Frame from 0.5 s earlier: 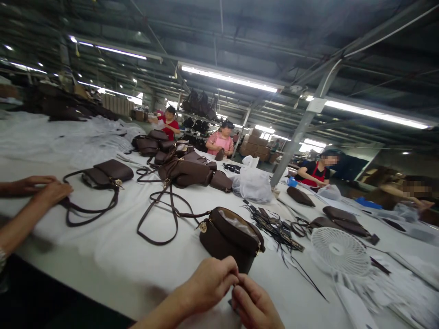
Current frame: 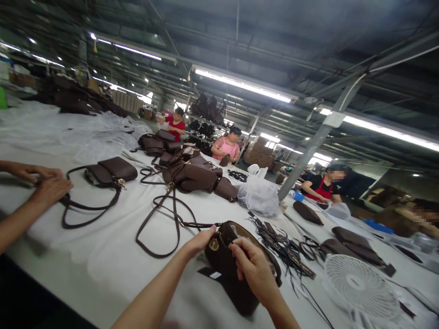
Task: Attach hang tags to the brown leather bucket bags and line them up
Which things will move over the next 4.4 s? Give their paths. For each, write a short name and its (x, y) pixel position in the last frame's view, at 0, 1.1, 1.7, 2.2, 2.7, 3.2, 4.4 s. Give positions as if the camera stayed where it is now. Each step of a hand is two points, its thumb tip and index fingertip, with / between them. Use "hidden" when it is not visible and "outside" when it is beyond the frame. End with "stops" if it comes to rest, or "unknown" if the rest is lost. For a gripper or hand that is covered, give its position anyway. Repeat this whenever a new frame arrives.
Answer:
brown leather bucket bag: (240, 270) (239, 271) (238, 271) (235, 272) (236, 272) (237, 271) (238, 240)
black hang tag with cord: (211, 273) (229, 252) (226, 250) (219, 255) (221, 254) (223, 255) (215, 216)
left hand: (218, 224)/(219, 236) (219, 229)/(218, 219) (217, 230)/(219, 224) (209, 220)/(211, 217) (214, 222)/(213, 221) (210, 224)/(210, 224) (203, 218)/(204, 217)
right hand: (231, 243)/(230, 253) (225, 220)/(225, 223) (224, 222)/(222, 223) (213, 224)/(210, 226) (216, 222)/(213, 226) (217, 220)/(215, 224) (215, 210)/(211, 213)

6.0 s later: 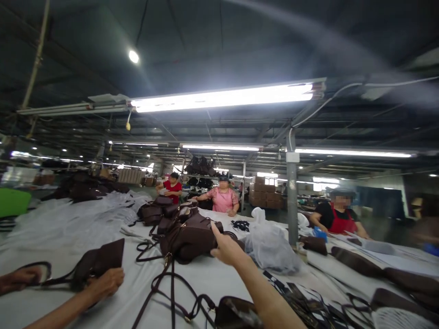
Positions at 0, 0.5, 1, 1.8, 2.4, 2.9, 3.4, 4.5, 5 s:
brown leather bucket bag: (237, 314) (237, 314) (237, 314) outside outside outside outside outside outside
left hand: (139, 295)/(142, 286) (92, 267)/(105, 265) outside (205, 271)/(208, 273) (230, 271)/(236, 271) (195, 245)/(196, 245) (199, 243)/(201, 238) (177, 247)/(182, 255) (228, 261)/(229, 277)
right hand: (218, 255)/(213, 223) (216, 235)/(208, 206) (215, 244)/(217, 237) (255, 322)/(251, 310) (240, 265)/(219, 231) (279, 248)/(275, 249) unknown

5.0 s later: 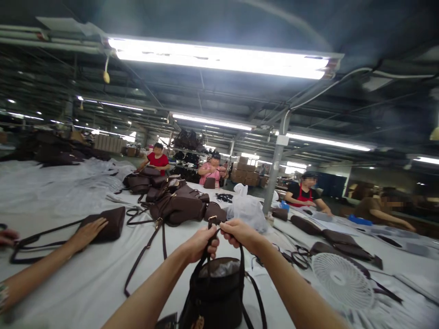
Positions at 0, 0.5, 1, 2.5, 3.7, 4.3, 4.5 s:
brown leather bucket bag: (216, 294) (248, 260) (225, 283) (211, 297) (219, 290) (221, 278) (222, 272)
right hand: (218, 223)/(225, 235) (232, 220)/(242, 230) (230, 238)/(222, 236) (219, 229)/(223, 232) (222, 231)/(220, 230) (272, 287)/(274, 284) unknown

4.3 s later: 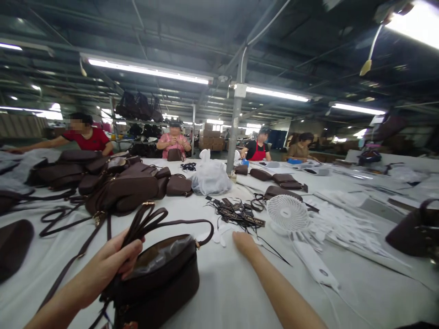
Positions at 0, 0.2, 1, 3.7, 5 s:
brown leather bucket bag: (158, 285) (161, 273) (142, 320) (142, 317) (150, 314)
white paper strip: hidden hidden (250, 264) (150, 250) (156, 250)
left hand: (144, 241)/(140, 248) (143, 239)/(138, 250) (140, 247)/(135, 248) (134, 244)/(147, 229) (146, 255)/(156, 249)

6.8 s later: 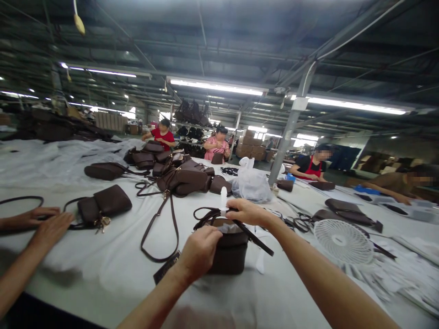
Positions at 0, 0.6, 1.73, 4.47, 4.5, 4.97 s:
brown leather bucket bag: (223, 250) (228, 246) (232, 243) (230, 251) stops
white paper strip: (224, 205) (230, 207) (232, 223) hidden hidden hidden
left hand: (214, 236)/(223, 234) (219, 255)/(227, 255) (228, 253)/(230, 258) (221, 259)/(221, 246) (222, 258)/(220, 246) (238, 240)/(237, 235)
right hand: (228, 217)/(230, 219) (232, 219)/(235, 221) (238, 231)/(239, 233) unknown

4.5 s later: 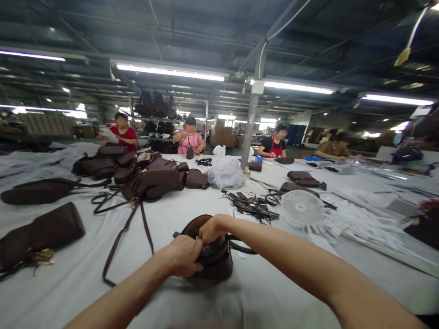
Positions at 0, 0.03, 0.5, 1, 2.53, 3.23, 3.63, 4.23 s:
left hand: (199, 265)/(198, 250) (200, 264)/(198, 250) (213, 240)/(212, 234) (221, 228)/(216, 233) (190, 212)/(192, 216) (198, 214)/(194, 212) (222, 225)/(220, 226) (225, 226)/(225, 232)

